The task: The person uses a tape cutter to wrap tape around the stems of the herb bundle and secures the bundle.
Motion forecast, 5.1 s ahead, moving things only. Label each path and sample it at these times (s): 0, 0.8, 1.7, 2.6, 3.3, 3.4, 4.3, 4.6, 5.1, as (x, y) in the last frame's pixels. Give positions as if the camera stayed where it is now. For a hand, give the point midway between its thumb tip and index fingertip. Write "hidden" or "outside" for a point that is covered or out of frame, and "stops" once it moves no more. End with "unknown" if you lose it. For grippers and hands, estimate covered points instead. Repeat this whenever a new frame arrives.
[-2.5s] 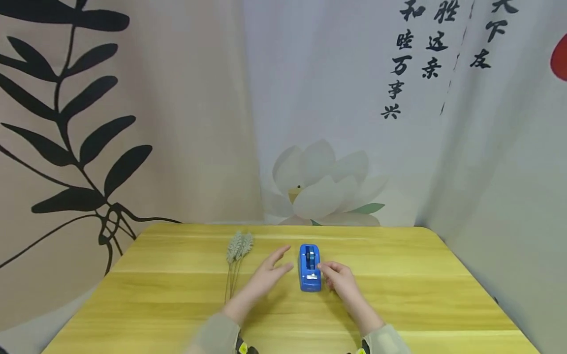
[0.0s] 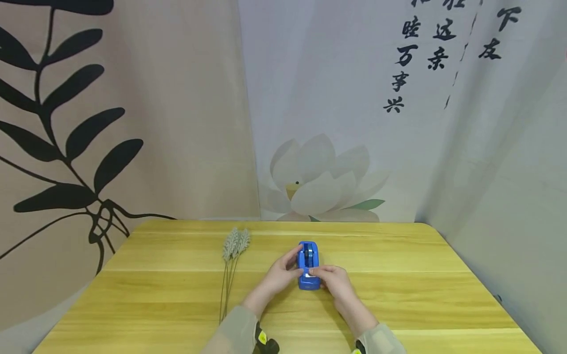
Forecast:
clear tape strip: (309, 268) (310, 269) (310, 274) (311, 278) (312, 284) (313, 285) (312, 292) (313, 294) (313, 297)
right hand: (305, 270) (304, 273) (304, 284) (306, 292) (309, 300) (309, 302) (309, 310) (311, 314) (311, 321)

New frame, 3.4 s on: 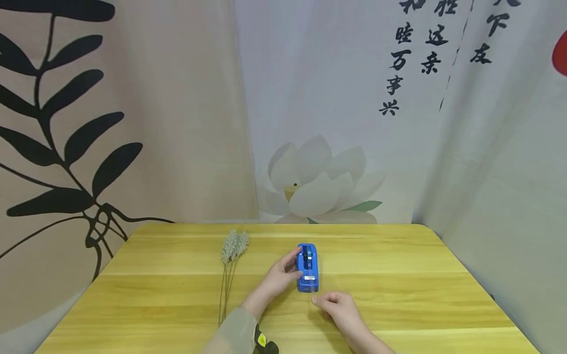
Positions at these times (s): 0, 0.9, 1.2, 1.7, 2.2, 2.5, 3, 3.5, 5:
clear tape strip: (312, 286) (311, 292) (312, 295) (312, 297) (313, 301) (313, 302) stops
right hand: (308, 302) (309, 310) (311, 315) (310, 321) (312, 328) (312, 330) (311, 333) stops

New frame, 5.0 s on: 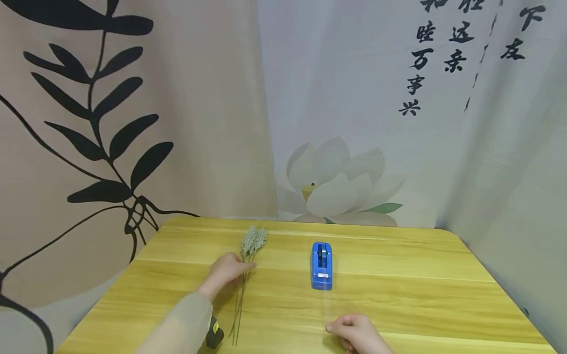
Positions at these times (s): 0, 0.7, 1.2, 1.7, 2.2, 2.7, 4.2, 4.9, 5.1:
pale green herb bundle: (247, 262) (248, 261) (248, 258) (249, 253) (251, 238) (252, 239) outside (317, 338) (324, 327)
clear tape strip: (326, 301) (325, 301) (326, 301) (325, 301) (325, 301) (325, 301) (325, 288) (324, 283) (324, 283)
left hand: (243, 268) (241, 270) (246, 263) (247, 252) (245, 248) (246, 251) (231, 353) (280, 337) (289, 327)
right hand: (322, 330) (321, 331) (321, 330) (321, 329) (322, 330) (323, 330) (324, 309) (320, 301) (319, 301)

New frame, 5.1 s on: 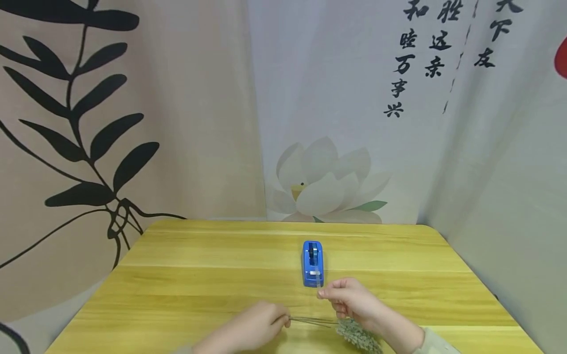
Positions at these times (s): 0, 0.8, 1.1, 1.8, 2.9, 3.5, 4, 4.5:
pale green herb bundle: (319, 323) (346, 310) stops
clear tape strip: (318, 279) (318, 292) stops
left hand: (285, 325) (306, 311) (306, 308) (310, 313) (310, 320) (306, 320) (311, 319) (312, 320)
right hand: (313, 297) (313, 315) (313, 317) (312, 323) (309, 323) (310, 326) (309, 324) (309, 316)

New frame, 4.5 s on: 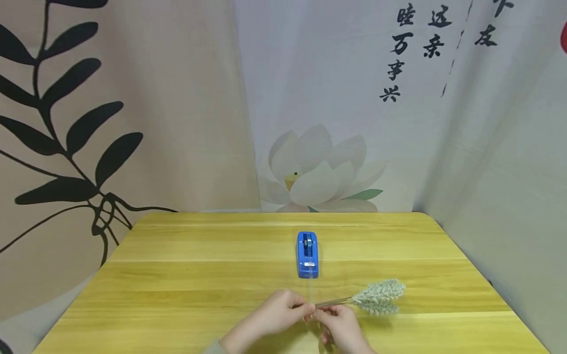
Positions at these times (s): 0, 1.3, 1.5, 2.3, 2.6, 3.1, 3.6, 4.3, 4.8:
pale green herb bundle: (337, 302) (336, 303) (336, 303) (336, 308) (337, 310) (343, 312) (356, 314) stops
right hand: (303, 310) (307, 305) (306, 306) (313, 322) (321, 305) (320, 313) (320, 317) (317, 315) (317, 313)

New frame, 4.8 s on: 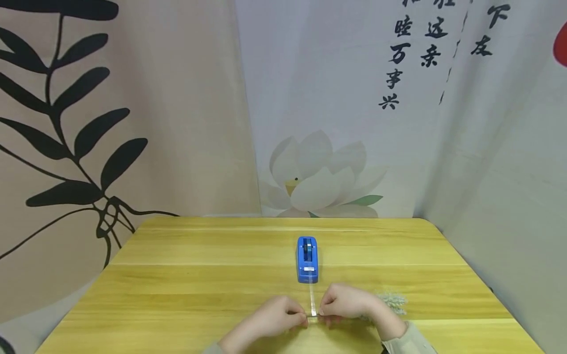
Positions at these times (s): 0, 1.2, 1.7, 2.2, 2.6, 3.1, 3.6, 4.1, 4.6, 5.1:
pale green herb bundle: (358, 316) (357, 313) (358, 310) (361, 309) (368, 305) (370, 299) (369, 296) (369, 301) (365, 304) (365, 300)
left hand: (301, 324) (301, 316) (301, 313) (300, 312) (300, 310) (302, 310) (301, 309) (298, 308) stops
right hand: (317, 317) (315, 312) (316, 309) (316, 308) (317, 309) (319, 304) (318, 305) (317, 304) (316, 302) (313, 302)

